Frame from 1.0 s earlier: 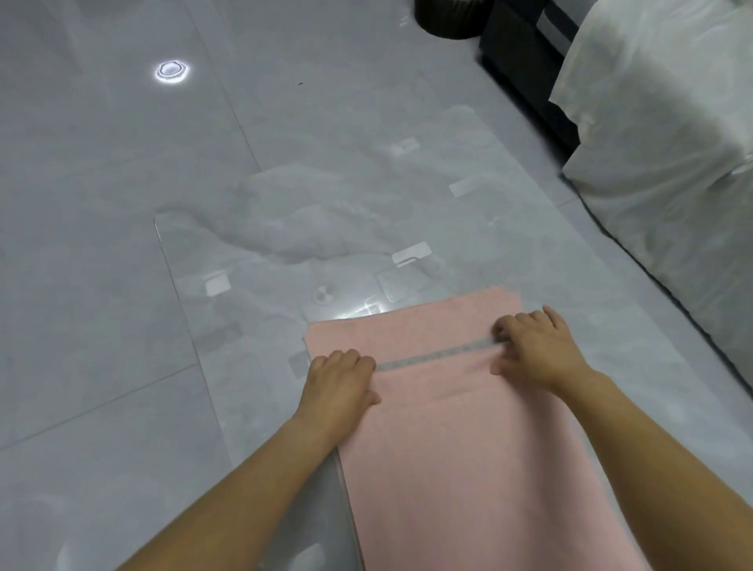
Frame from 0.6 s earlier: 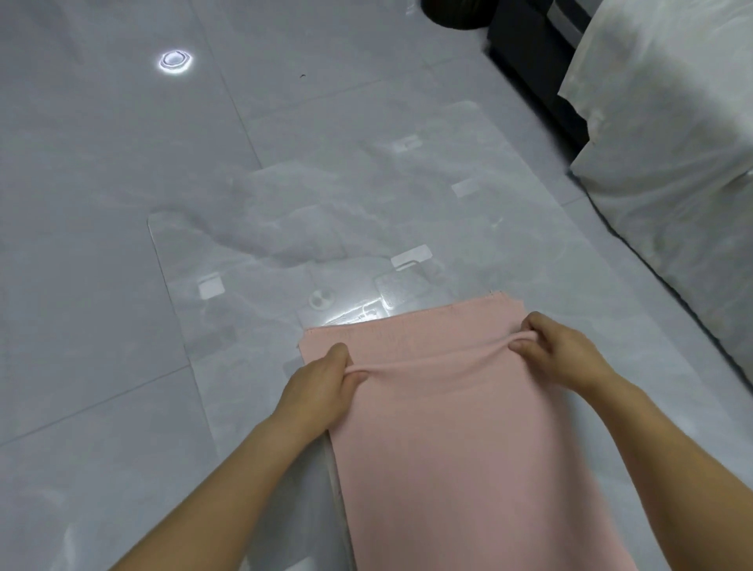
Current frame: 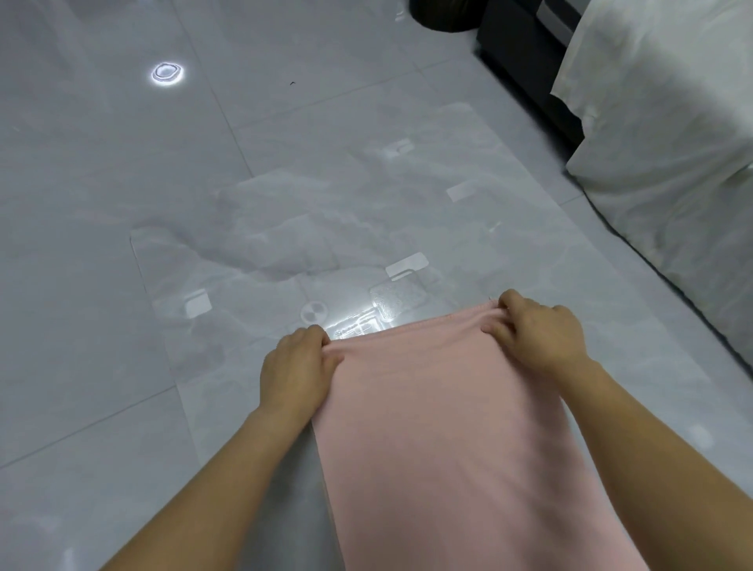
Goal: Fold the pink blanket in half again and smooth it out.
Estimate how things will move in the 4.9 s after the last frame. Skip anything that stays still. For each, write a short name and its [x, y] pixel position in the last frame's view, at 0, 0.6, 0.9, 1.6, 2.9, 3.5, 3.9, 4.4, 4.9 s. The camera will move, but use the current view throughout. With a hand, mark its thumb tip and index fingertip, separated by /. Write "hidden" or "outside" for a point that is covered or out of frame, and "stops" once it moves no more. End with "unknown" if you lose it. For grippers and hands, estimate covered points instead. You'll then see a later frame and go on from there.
pink blanket with grey heart pattern: [459, 450] [459, 495] [449, 529] [457, 546] outside outside [497, 570] outside [477, 558]
left hand: [336, 348]/[322, 344] [424, 498]/[402, 431] outside outside outside/[619, 497] outside/[510, 566] outside outside outside
right hand: [490, 316]/[509, 309] [483, 409]/[488, 353] outside outside outside outside outside outside outside

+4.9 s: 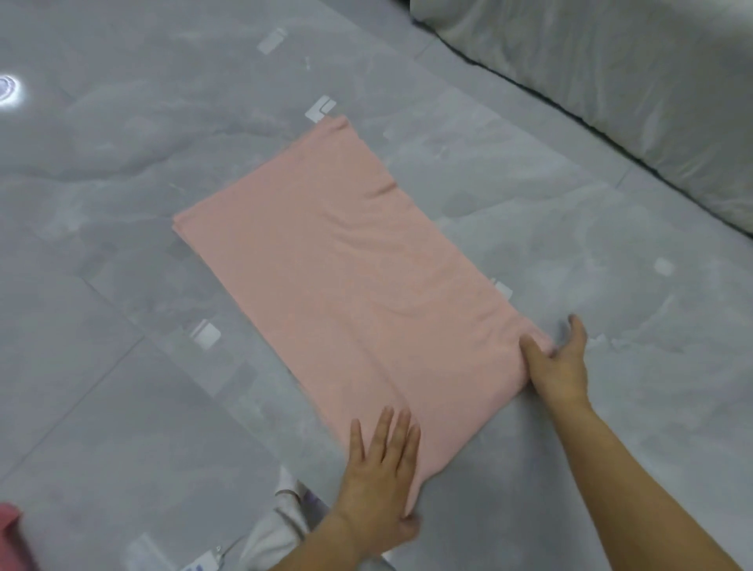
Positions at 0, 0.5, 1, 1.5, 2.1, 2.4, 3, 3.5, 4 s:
pink blanket with grey heart pattern: [364, 303] [363, 300] [334, 273] [293, 225] [299, 230] [292, 230] [297, 228] [293, 256] [305, 242]
left hand: [417, 531]/[402, 436] [414, 509]/[408, 438] [336, 382]/[336, 380] [200, 201]/[190, 199] [270, 226]/[256, 198] [277, 257]/[255, 224] [266, 317]/[282, 303] [217, 298]/[218, 293] [264, 239]/[256, 210]
right hand: [526, 337]/[568, 314] [531, 357]/[507, 341] [488, 274]/[481, 271] [354, 117]/[363, 136] [288, 187]/[291, 160] [308, 200]/[305, 159] [421, 216]/[373, 205] [391, 269]/[390, 243] [337, 212]/[346, 180]

